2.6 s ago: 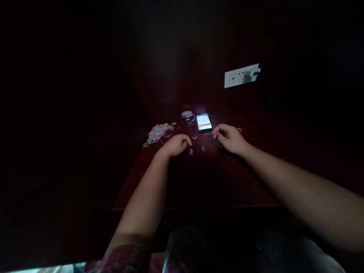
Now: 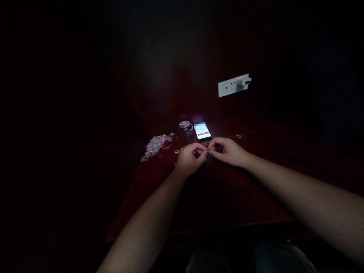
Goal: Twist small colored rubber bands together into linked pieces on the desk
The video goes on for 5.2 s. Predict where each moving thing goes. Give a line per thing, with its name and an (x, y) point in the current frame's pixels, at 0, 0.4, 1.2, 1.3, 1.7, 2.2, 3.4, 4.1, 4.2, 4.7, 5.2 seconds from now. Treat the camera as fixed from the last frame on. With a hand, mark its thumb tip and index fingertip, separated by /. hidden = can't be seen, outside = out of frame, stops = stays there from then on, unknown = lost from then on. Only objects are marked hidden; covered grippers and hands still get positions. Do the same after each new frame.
small blue rubber band: (208, 150) (208, 151) (209, 151) (209, 151) (206, 146) (206, 147) (206, 147) (205, 154) (204, 156) (203, 158) (205, 159)
left hand: (206, 152)/(207, 151) (205, 152)/(206, 151) (205, 153)/(207, 150) (204, 152)/(206, 150) (198, 149)/(202, 147) (197, 150)/(200, 148) (198, 150)/(200, 146) (200, 156)/(203, 152) (200, 158)/(204, 154) (199, 159)/(202, 157) (203, 160)/(204, 161)
right hand: (210, 152)/(210, 151) (212, 152)/(212, 152) (213, 152)/(213, 152) (212, 151)/(213, 153) (213, 148)/(213, 149) (213, 148)/(213, 149) (213, 149)/(212, 150) (213, 150)/(212, 151) (212, 150)/(212, 151) (212, 158)/(209, 161) (211, 160)/(207, 164)

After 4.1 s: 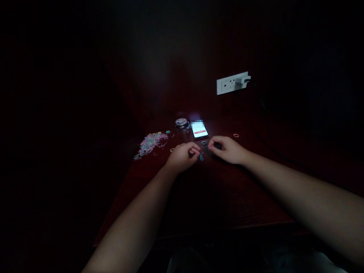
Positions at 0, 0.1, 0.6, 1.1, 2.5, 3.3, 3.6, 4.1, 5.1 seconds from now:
left hand: (196, 155)/(200, 151) (197, 157)/(201, 153) (196, 158)/(199, 156) (200, 158)/(201, 160) (201, 158)/(201, 160) (201, 158)/(201, 160) (201, 158)/(201, 160) (201, 159)/(201, 159) (171, 147)/(167, 147)
right hand: (210, 149)/(210, 150) (210, 149)/(210, 150) (209, 157)/(206, 160) (208, 159)/(204, 163) (209, 160)/(203, 162) (210, 159)/(204, 161) (210, 159)/(204, 162) (210, 158)/(204, 160) (211, 153)/(206, 155)

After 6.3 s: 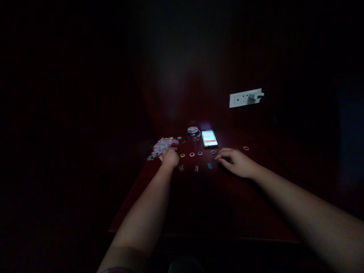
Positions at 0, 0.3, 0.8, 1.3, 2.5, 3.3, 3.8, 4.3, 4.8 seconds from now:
small pink rubber band: hidden (179, 145) (212, 153) (214, 156) (227, 164) stops
left hand: (177, 153)/(178, 149) (178, 148)/(179, 144) (209, 154)/(208, 152) (210, 157)/(209, 151) (197, 161)/(198, 157) (197, 160)/(201, 158) (198, 160)/(201, 157) (206, 161)/(209, 158) (208, 162)/(210, 160)
right hand: (219, 160)/(215, 161) (220, 159)/(215, 160) (217, 158)/(212, 153) (216, 157)/(215, 158) (232, 143)/(232, 144) (222, 150)/(223, 152) (224, 149)/(224, 151) (230, 156)/(230, 158) (229, 158)/(229, 158)

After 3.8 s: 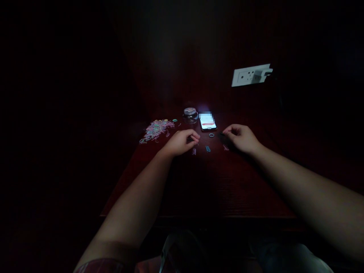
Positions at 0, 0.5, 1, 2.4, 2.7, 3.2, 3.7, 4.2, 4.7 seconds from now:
left hand: (196, 143)/(199, 140) (205, 144)/(208, 141) (207, 144)/(210, 142) (191, 149)/(197, 146) (193, 148)/(197, 146) (190, 149)/(198, 149) (187, 150)/(198, 152) (189, 154)/(199, 153) (175, 135)/(179, 132)
right hand: (224, 132)/(224, 134) (229, 139)/(229, 141) (227, 141)/(228, 141) (226, 139)/(229, 141) stops

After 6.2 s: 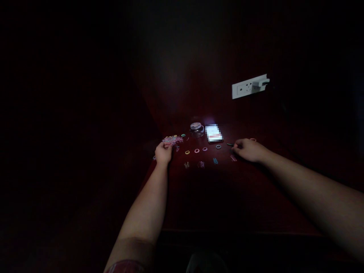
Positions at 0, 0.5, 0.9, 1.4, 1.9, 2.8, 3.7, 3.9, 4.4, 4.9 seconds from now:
small pink rubber band: hidden hidden hidden (175, 146) (215, 147) (218, 151) stops
left hand: (171, 145)/(170, 144) (174, 146)/(174, 145) (175, 146)/(175, 146) (174, 144)/(174, 144) (208, 148)/(207, 146) (216, 154)/(216, 148) (215, 155)/(217, 150) (215, 156)/(218, 152) (215, 154)/(218, 152) (214, 151)/(215, 150)
right hand: (232, 149)/(236, 152) (231, 150)/(236, 152) (230, 150)/(236, 153) (234, 150)/(235, 152) (221, 151)/(219, 149) (219, 152)/(219, 152) (221, 152)/(220, 152) (221, 152)/(221, 152) (221, 152)/(221, 153) (220, 156)/(219, 150)

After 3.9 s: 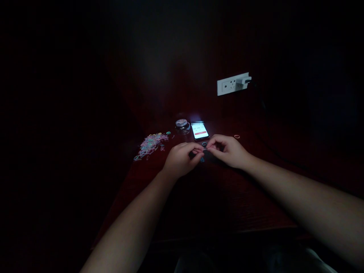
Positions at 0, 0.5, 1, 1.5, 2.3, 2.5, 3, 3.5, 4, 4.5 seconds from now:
small pink rubber band: (205, 149) (205, 150) (204, 149) (204, 148) (205, 151) (205, 150) (205, 149) (221, 152) stops
left hand: (201, 154)/(204, 150) (202, 153)/(204, 150) (200, 150)/(202, 149) (200, 150)/(201, 149) (200, 152)/(200, 153) (199, 151)/(200, 153) (200, 152)/(201, 152) (201, 156)/(202, 155) (218, 170)/(221, 160) (221, 171)/(223, 158)
right hand: (208, 150)/(207, 150) (207, 150)/(207, 151) (207, 154)/(205, 148) (207, 150)/(206, 150) (209, 147)/(207, 151) (208, 149)/(207, 150) (209, 150)/(209, 151) (223, 149)/(221, 152) (226, 153)/(221, 150) (223, 155)/(221, 155)

